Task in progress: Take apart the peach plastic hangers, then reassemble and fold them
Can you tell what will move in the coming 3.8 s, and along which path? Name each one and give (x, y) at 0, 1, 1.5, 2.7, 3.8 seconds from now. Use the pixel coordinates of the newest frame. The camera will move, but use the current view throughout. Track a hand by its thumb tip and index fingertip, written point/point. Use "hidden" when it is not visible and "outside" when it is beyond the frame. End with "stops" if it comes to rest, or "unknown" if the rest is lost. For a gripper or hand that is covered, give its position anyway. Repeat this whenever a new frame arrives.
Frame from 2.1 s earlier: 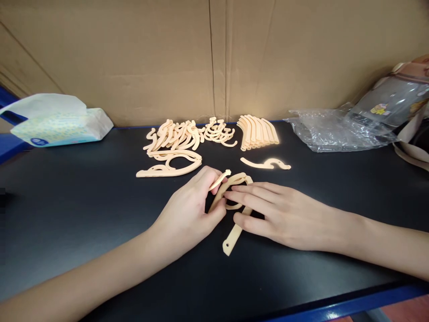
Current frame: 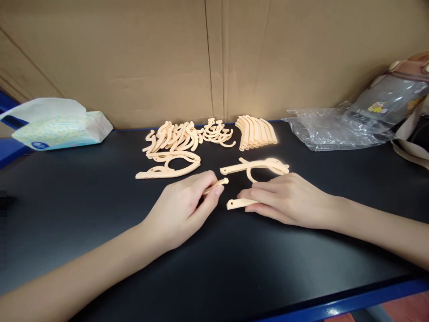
peach folding hanger: (261, 177) (262, 174) (263, 174) (262, 177) (268, 197)
peach hanger clip piece: (216, 186) (221, 200) (223, 204) (225, 209) (160, 202)
left hand: (220, 185)/(209, 201) (227, 205)/(214, 214) (235, 210)/(213, 214) (232, 210)/(214, 214) (220, 216)/(213, 222)
right hand: (249, 207)/(241, 200) (249, 204)/(242, 197) (249, 207)/(238, 200) (252, 207)/(238, 205) (256, 181)/(253, 182)

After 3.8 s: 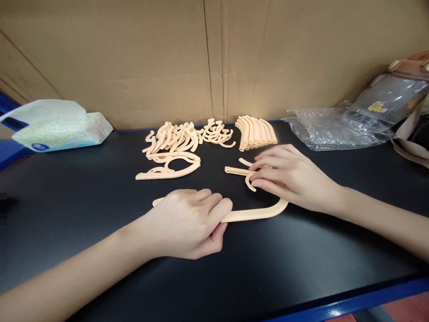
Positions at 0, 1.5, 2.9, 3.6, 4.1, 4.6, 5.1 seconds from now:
peach folding hanger: (268, 197) (266, 206) (247, 198) (220, 206) (211, 196) (216, 196) (218, 193)
peach hanger clip piece: (160, 203) (231, 223) (229, 188) (224, 183) hidden hidden hidden
peach hanger clip piece: (247, 162) (247, 162) (247, 162) (247, 162) (258, 165) (264, 185) (259, 183)
left hand: (220, 217)/(213, 223) (217, 207)/(244, 220) (219, 192)/(222, 185) (213, 190)/(221, 181) (210, 185)/(218, 183) (226, 213)/(229, 208) (226, 205)/(226, 205)
right hand: (256, 181)/(253, 182) (255, 184)/(247, 181) (251, 193)/(244, 187) (252, 202)/(246, 194) (266, 167)/(267, 166) (264, 182)/(262, 186) (256, 190)/(248, 184)

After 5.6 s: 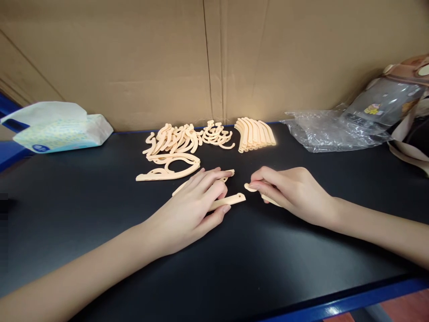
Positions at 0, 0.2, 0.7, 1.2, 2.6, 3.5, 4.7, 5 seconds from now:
peach folding hanger: (219, 195) (220, 196) (219, 195) (220, 193) (226, 191) (229, 194) (230, 197) (230, 198)
peach hanger clip piece: (260, 192) (263, 201) (264, 174) (254, 185) (253, 194) (253, 197) (253, 203) (253, 206)
left hand: (226, 205)/(222, 210) (227, 206)/(220, 211) (225, 204)/(218, 210) (226, 202)/(216, 208) (229, 206)/(227, 210) stops
right hand: (254, 185)/(256, 189) (249, 190)/(253, 192) (253, 178)/(264, 186) (253, 191)/(250, 197) (249, 200)/(256, 199) (250, 201)/(256, 195) (249, 206)/(254, 194) (248, 206)/(254, 195)

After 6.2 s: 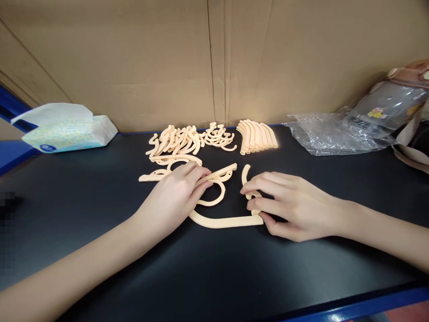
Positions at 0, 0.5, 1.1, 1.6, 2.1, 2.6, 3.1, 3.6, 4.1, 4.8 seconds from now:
peach folding hanger: (213, 200) (213, 198) (214, 198) (217, 201) (222, 205) (238, 200) (242, 197) (237, 198) (228, 189) (190, 206)
peach hanger clip piece: (249, 190) (243, 194) (231, 204) (231, 211) (231, 219) hidden hidden hidden hidden hidden
left hand: (212, 180)/(210, 179) (208, 178)/(201, 181) (208, 177)/(200, 178) (214, 184)/(206, 186) (221, 194)/(213, 193) (212, 190)/(216, 191) (228, 208)/(230, 182) (234, 223)/(230, 175) (224, 207)/(223, 169) (182, 158)/(179, 137)
right hand: (261, 212)/(254, 214) (261, 210)/(248, 210) (258, 224)/(237, 216) (262, 219)/(237, 221) (255, 209)/(246, 210) (260, 183)/(250, 176) (251, 211)/(240, 184) (250, 223)/(237, 174) (252, 212)/(241, 168) (255, 204)/(242, 178)

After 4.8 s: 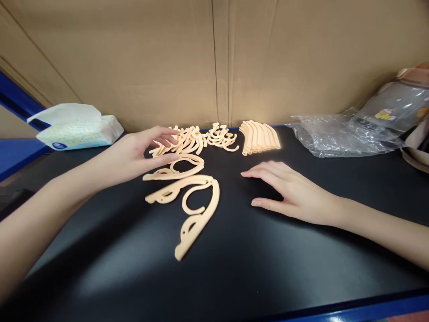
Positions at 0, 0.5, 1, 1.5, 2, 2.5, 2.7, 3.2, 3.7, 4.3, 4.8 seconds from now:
peach folding hanger: (191, 204) (205, 207) (215, 209) (177, 161) (181, 164) (179, 165) (178, 166) (174, 167) stops
left hand: (184, 157)/(182, 137) (216, 235)/(210, 191) (218, 231)/(222, 181) (176, 169)/(183, 137) (175, 175)/(188, 145) (176, 177)/(188, 147) (174, 176)/(179, 143) (160, 176)/(161, 144) stops

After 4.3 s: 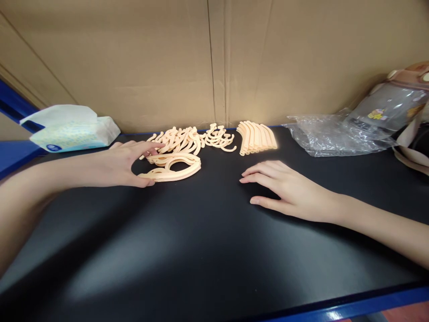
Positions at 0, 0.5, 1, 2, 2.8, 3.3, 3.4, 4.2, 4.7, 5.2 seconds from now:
pair of peach hanger arms: hidden hidden (270, 133) (268, 135) (276, 132) (281, 135) (282, 135) (243, 215) stops
left hand: (156, 177)/(161, 144) (156, 176)/(161, 144) (191, 172)/(192, 140) (216, 206)/(226, 183) (216, 207)/(226, 182) unknown
right hand: (254, 202)/(242, 185) (253, 202)/(242, 185) (254, 200)/(242, 185) (266, 128)/(271, 124) (270, 130)/(277, 121) (276, 132)/(279, 126) (276, 133)/(280, 124) (253, 216)/(230, 204) (242, 219)/(229, 211) (236, 224)/(228, 206)

